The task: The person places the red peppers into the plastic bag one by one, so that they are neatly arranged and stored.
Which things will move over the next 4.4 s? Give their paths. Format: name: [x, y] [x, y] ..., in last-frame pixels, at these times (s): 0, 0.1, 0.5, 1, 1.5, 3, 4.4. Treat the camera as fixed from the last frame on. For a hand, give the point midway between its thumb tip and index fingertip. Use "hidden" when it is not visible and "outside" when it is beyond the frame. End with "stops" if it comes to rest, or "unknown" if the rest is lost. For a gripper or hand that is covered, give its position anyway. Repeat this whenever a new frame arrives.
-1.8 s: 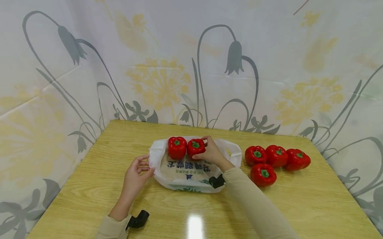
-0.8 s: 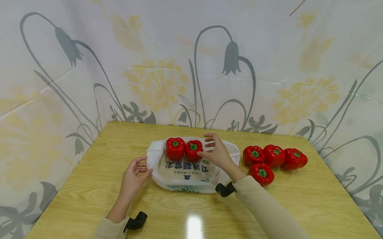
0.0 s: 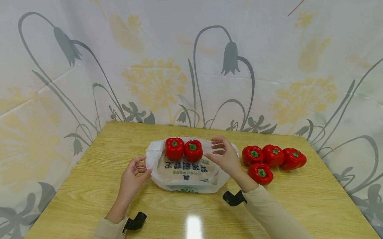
right hand: [210, 146] [211, 147] [219, 150] [227, 153] [239, 157] [262, 171] [264, 172]

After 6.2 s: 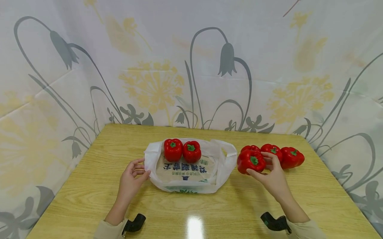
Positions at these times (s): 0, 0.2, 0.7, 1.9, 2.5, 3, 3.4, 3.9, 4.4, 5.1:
red bell pepper: [251, 162] [248, 160] [240, 156] [222, 147] [213, 146] [211, 148] [210, 153] stops
right hand: [256, 160] [253, 158] [245, 154] [225, 145] [215, 143] [213, 145] [212, 149] [213, 152] [215, 152] [224, 156]

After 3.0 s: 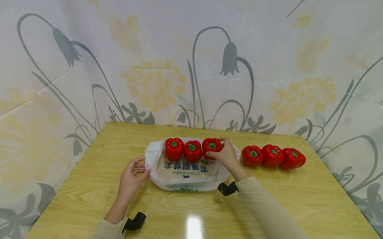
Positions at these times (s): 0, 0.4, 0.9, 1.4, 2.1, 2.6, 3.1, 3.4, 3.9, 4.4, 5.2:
right hand: [214, 145] [213, 149] [214, 151] [216, 152] [226, 156] [239, 161] [251, 164] [258, 166] [271, 168] [285, 168] [298, 160]

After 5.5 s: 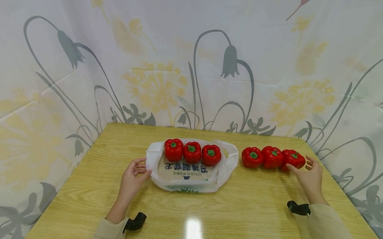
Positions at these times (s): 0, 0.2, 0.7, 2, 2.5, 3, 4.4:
red bell pepper: [293, 160] [293, 160] [294, 161] [301, 154] [297, 151] [288, 149] [255, 151]
right hand: [298, 159] [298, 159] [300, 161] [308, 156] [305, 154] [295, 151] [264, 154]

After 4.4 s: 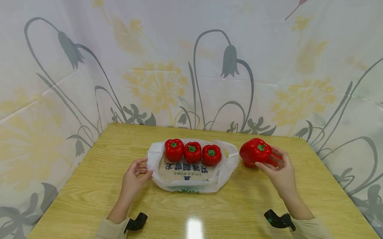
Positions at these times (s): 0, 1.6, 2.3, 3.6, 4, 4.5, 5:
red bell pepper: [256, 151] [223, 154] [205, 160] [177, 169] [172, 170] stops
right hand: [264, 154] [231, 155] [213, 161] [185, 168] [180, 168] [188, 167] [203, 171]

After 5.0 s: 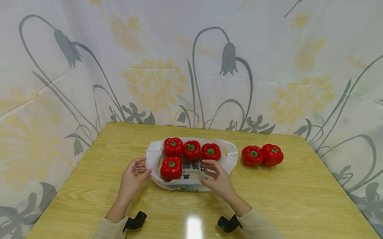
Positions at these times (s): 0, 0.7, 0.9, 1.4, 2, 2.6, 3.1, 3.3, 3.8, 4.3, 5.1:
right hand: [203, 170] [219, 173] [224, 174] [238, 174] [253, 174] [267, 171] [276, 163] [279, 159] [276, 154] [276, 154] [281, 151]

